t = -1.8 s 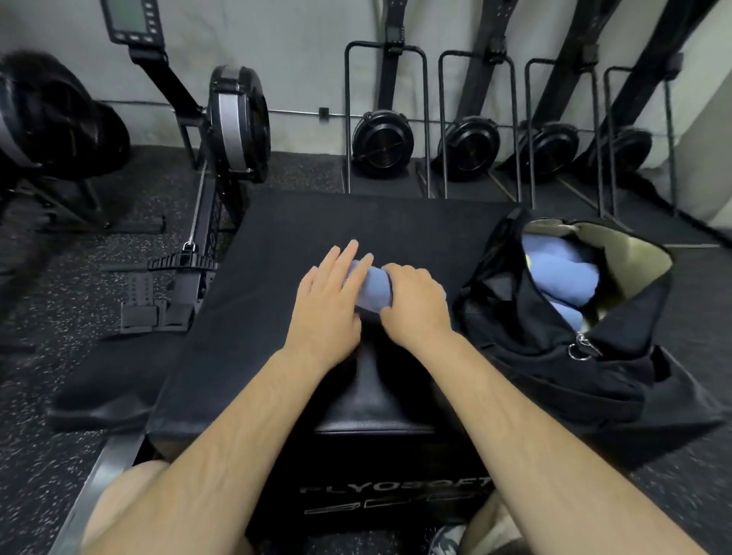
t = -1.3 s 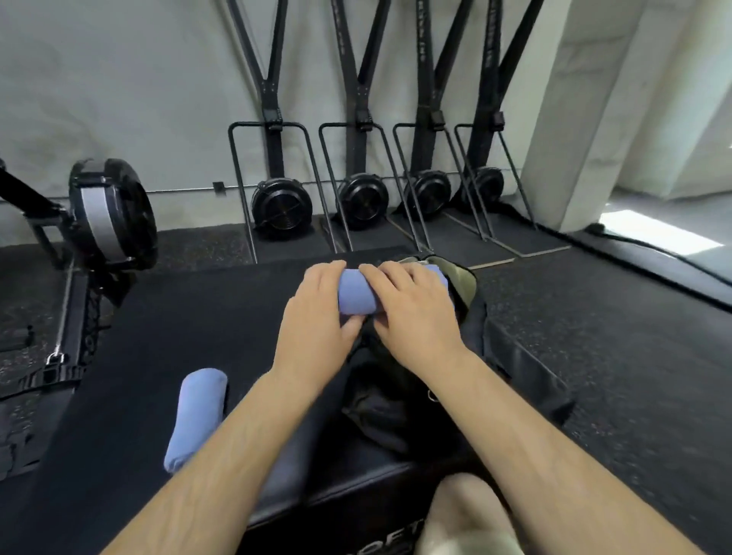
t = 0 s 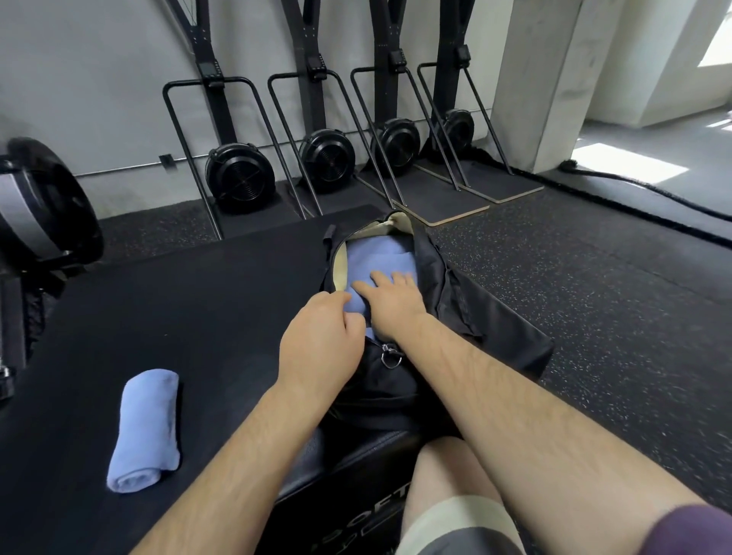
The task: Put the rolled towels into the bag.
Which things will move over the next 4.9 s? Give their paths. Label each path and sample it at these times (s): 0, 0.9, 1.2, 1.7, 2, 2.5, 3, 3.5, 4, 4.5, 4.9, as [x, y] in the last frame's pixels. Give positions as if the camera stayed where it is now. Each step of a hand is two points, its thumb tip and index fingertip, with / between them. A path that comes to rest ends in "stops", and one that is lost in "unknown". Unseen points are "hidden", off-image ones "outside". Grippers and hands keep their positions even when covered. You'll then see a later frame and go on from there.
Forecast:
rolled blue towel: [145, 429] [145, 429] [145, 429] [142, 421] [161, 429] [295, 345] [368, 273] [368, 309] [381, 311] [387, 311] [386, 317]
left hand: [338, 310]/[347, 302] [343, 309]/[354, 311] [252, 330]/[260, 363] [144, 442]/[142, 460] [121, 479]/[141, 433] [278, 364]/[272, 320] [352, 317]/[346, 347] [338, 322]/[339, 337] [335, 340]/[336, 338] [377, 332]/[376, 323] [378, 354]/[375, 333]
right hand: [372, 310]/[360, 287] [363, 293]/[362, 302] [261, 315]/[260, 325] [151, 432]/[165, 438] [152, 446]/[180, 414] [297, 376]/[279, 322] [361, 285]/[381, 252] [392, 333]/[364, 309] [391, 348]/[398, 313] [391, 339]/[393, 316] [399, 340]/[393, 320]

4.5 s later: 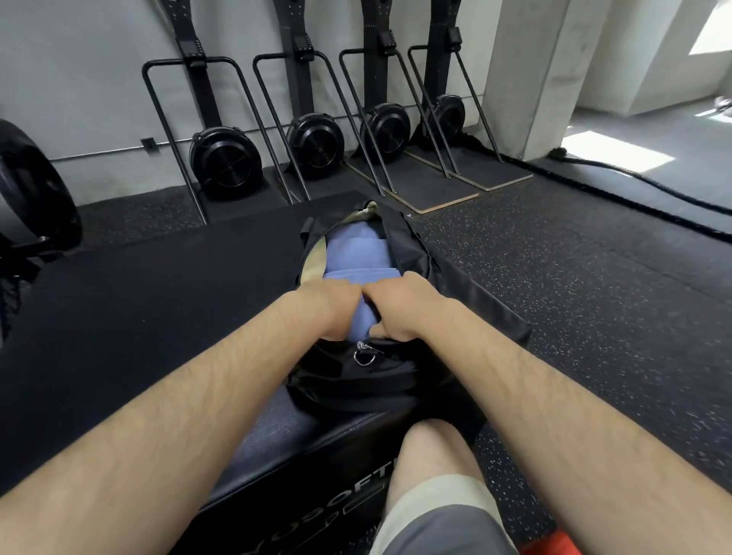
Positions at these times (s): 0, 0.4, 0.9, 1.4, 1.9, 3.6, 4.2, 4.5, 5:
black duffel bag: [368, 315] [368, 315] [368, 315] [368, 315] [368, 315] [368, 315] [367, 314] [362, 313] [352, 311]
left hand: [353, 316]/[353, 307] [355, 337]/[353, 317] [343, 296]/[353, 286] [353, 299]/[354, 289] [353, 262]/[356, 242] [339, 311]/[343, 317] [358, 321]/[361, 301] [350, 316]/[351, 302] [350, 306]/[327, 317]
right hand: [368, 322]/[370, 300] [376, 323]/[370, 304] [386, 292]/[380, 287] [373, 299]/[373, 282] [367, 266]/[364, 251] [375, 312]/[362, 315] [377, 314]/[375, 321] [359, 305]/[357, 312] [343, 284]/[349, 298]

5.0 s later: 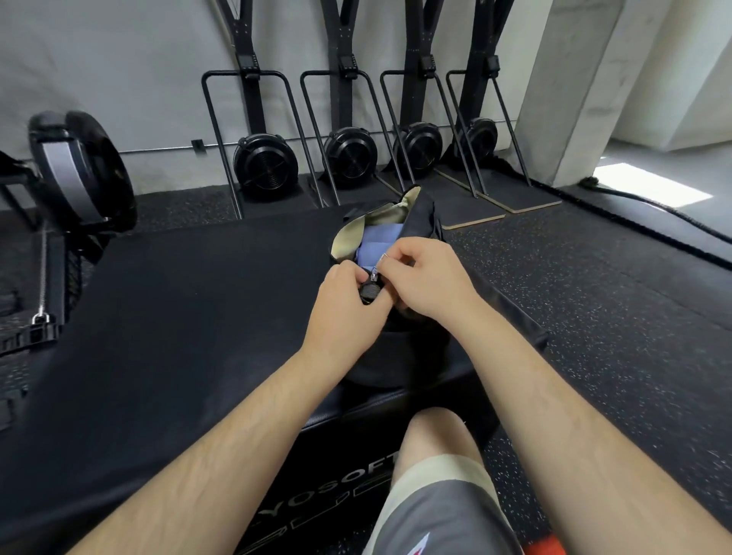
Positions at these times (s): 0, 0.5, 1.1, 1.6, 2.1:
black duffel bag: [389, 292] [320, 289] [204, 317] [229, 316] [210, 319]
left hand: [392, 283]/[371, 291] [226, 274]/[230, 280] [40, 278]/[54, 274] [207, 240]/[209, 239] [280, 234]/[281, 242]
right hand: [387, 264]/[391, 277] [221, 247]/[231, 266] [184, 224]/[196, 233] [290, 218]/[295, 225] [341, 226]/[347, 231]

